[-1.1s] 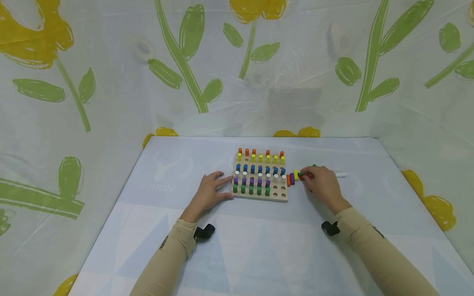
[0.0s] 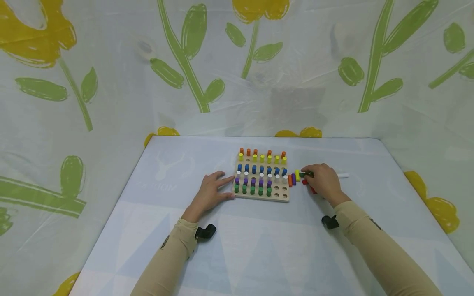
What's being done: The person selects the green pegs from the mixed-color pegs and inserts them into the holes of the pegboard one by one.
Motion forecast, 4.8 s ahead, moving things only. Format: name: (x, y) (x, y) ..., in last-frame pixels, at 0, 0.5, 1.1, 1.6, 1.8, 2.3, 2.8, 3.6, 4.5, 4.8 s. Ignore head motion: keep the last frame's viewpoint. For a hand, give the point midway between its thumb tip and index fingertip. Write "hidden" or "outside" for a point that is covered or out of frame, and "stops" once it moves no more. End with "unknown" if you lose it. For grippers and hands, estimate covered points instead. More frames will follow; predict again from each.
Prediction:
green peg: (307, 173) (307, 174) (308, 173) (307, 172) (307, 172) (307, 173) (304, 175) (300, 178) (291, 184) (285, 187)
right hand: (304, 176) (301, 177) (303, 176) (304, 175) (304, 174) (303, 175) (302, 177) (297, 181) (287, 187) (282, 190)

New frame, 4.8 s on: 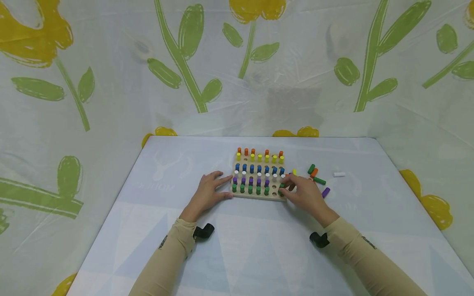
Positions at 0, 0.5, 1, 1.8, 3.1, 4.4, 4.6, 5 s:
green peg: (283, 186) (277, 188) (276, 190) stops
right hand: (279, 189) (274, 193) (273, 194) (278, 189) (300, 186) (316, 180) stops

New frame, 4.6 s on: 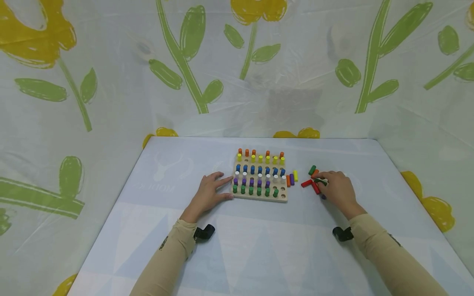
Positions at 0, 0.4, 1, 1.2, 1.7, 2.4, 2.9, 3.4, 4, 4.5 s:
green peg: (321, 181) (321, 182) (320, 180) (320, 178) (320, 176) (319, 176) (317, 178) (313, 179) (308, 180) (300, 183)
right hand: (318, 182) (318, 184) (318, 180) (318, 179) (317, 179) (315, 179) (313, 180) (309, 181) (305, 182) (298, 186)

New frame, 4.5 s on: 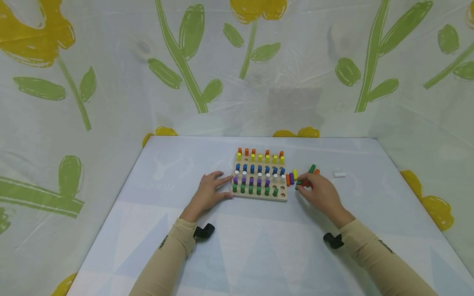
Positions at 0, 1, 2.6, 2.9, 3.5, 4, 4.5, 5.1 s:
green peg: (300, 183) (290, 188) (284, 193) stops
right hand: (297, 185) (288, 190) (285, 194) (288, 191) (296, 186) (304, 180) (311, 176) (312, 173)

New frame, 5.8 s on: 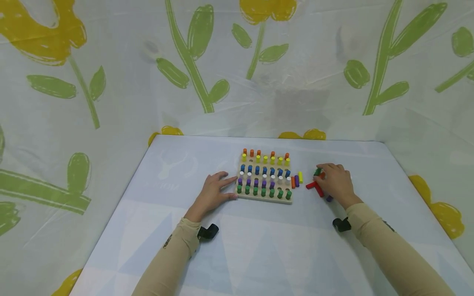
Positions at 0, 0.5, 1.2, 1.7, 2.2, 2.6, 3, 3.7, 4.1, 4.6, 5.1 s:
green peg: (318, 172) (317, 172) (318, 176) (317, 176) (315, 177) (314, 178) (315, 175) (313, 177) (311, 178) (308, 180) (303, 182)
right hand: (316, 173) (315, 174) (312, 178) (312, 177) (314, 176) (313, 176) (313, 178) (312, 177) (311, 177) (308, 178) (303, 180)

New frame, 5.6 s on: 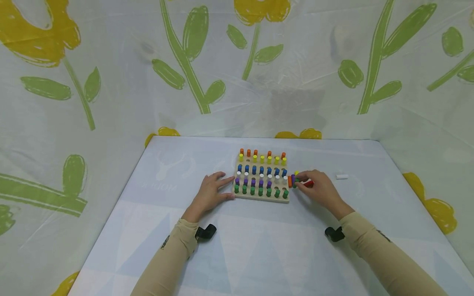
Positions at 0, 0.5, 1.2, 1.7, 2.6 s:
green peg: (297, 182) (292, 184) (286, 186) stops
right hand: (295, 182) (290, 184) (286, 185) (285, 187) (292, 187)

